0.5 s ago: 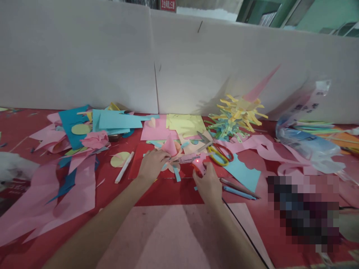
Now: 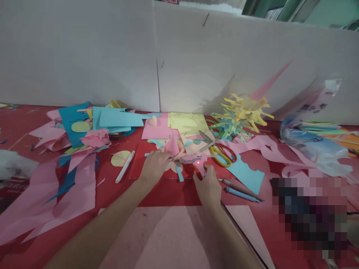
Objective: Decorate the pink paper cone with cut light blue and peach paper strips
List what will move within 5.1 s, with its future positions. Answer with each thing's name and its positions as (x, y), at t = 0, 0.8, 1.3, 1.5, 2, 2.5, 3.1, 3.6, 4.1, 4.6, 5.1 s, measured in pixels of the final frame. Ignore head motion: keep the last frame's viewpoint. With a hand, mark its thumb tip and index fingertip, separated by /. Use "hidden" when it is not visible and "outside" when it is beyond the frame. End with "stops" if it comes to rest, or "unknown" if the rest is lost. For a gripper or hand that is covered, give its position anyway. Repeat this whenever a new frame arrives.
pink paper cone with blue and peach strips: (173, 147) (173, 147) (173, 147) (173, 147) (172, 147) (173, 145) (167, 132) (177, 151) (175, 149) (174, 147) (171, 145)
pink hot glue gun: (197, 161) (196, 161) (199, 161) (200, 161) (201, 160) (206, 161) (221, 158) (220, 160) (214, 163) (206, 164) (210, 162)
left hand: (171, 158)/(171, 162) (171, 157)/(172, 162) (171, 157)/(171, 162) (170, 159)/(171, 163) (175, 158)/(175, 162) (177, 149)/(173, 138) (171, 131)/(165, 117) (170, 146)/(167, 128) (175, 160)/(175, 163) (176, 161)/(174, 163) (168, 159)/(168, 161)
right hand: (197, 172)/(202, 167) (198, 172)/(201, 168) (200, 172)/(203, 167) (201, 172)/(205, 167) (200, 171)/(206, 167) (203, 169)/(211, 165) (214, 165)/(225, 164) (212, 166)/(222, 164) (209, 171)/(219, 166) (204, 175)/(211, 170) (207, 172)/(216, 168)

